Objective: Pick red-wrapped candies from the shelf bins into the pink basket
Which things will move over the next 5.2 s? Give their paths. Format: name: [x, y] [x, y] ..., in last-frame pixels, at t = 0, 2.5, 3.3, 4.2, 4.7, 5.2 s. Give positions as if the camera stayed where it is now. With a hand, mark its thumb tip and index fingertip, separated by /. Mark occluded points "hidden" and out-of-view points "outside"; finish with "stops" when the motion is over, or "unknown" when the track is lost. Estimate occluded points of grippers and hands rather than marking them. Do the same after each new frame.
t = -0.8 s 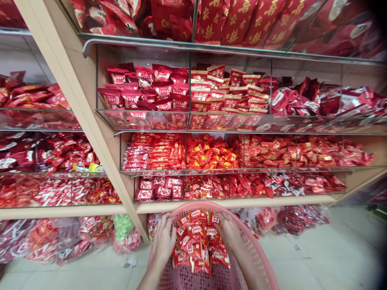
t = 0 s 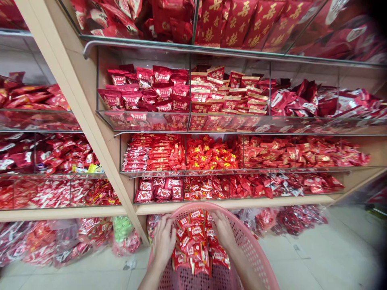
pink plastic basket: [212, 256] [200, 238] [208, 239] [208, 241] [207, 244] [210, 249]
red-wrapped candy: hidden hidden hidden [200, 187] [203, 191] [199, 210]

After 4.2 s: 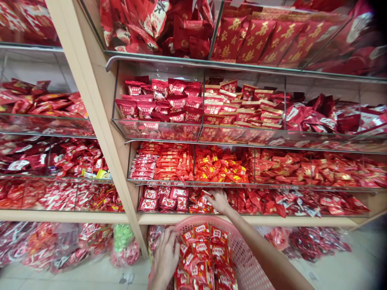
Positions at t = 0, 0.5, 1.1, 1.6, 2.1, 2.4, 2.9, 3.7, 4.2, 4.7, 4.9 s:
pink plastic basket: [215, 261] [213, 264] [217, 271] [217, 276] [217, 278] [218, 280] [219, 286] stops
red-wrapped candy: [207, 198] [210, 203] [206, 225] [213, 233] [215, 229] [217, 229] [219, 235] stops
right hand: [207, 195]/[207, 194] [210, 198]/[205, 199] [213, 233]/[211, 234] [220, 231]/[219, 229] [222, 230]/[222, 233] [227, 230]/[226, 224] [224, 253]/[226, 256] [237, 286]/outside outside/[227, 289] outside/[220, 289] outside

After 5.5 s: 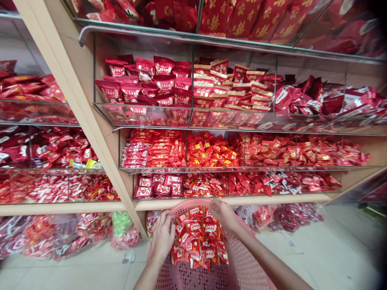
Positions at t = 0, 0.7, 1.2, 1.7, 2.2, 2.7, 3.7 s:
red-wrapped candy: hidden hidden [205, 196] [212, 233] [207, 248] stops

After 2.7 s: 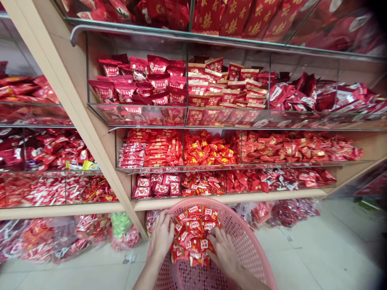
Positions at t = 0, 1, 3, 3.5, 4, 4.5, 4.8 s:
red-wrapped candy: hidden [196, 188] [204, 214] [204, 218] [207, 216] [199, 222] [199, 223]
right hand: [210, 249]/[207, 239] [199, 193]/[194, 190] [209, 214]/[208, 214] [201, 224]/[201, 211] [210, 222]/[207, 210] [207, 228]/[199, 216] [206, 227]/[202, 221]

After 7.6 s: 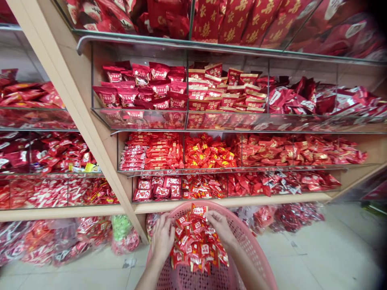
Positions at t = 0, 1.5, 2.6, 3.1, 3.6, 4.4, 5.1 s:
pink plastic basket: [210, 255] [210, 253] [208, 246] [207, 244] [209, 249] stops
red-wrapped candy: [199, 210] [185, 215] stops
red-wrapped candy: hidden hidden hidden [191, 184] [201, 196] [203, 212] [202, 213]
right hand: [206, 213]/[206, 218] [188, 210]/[187, 214] [188, 189]/[189, 185] [190, 183]/[188, 183] [206, 195]/[202, 195] [207, 210]/[202, 209] [206, 219]/[204, 211]

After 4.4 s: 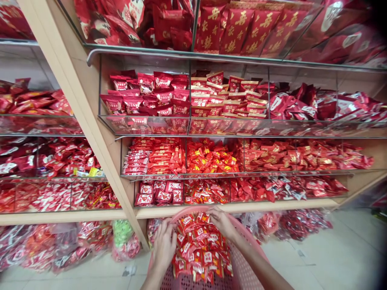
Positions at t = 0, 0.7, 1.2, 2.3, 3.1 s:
red-wrapped candy: hidden hidden hidden [209, 198] [212, 212]
right hand: [210, 215]/[205, 215] [209, 225]/[206, 217] unknown

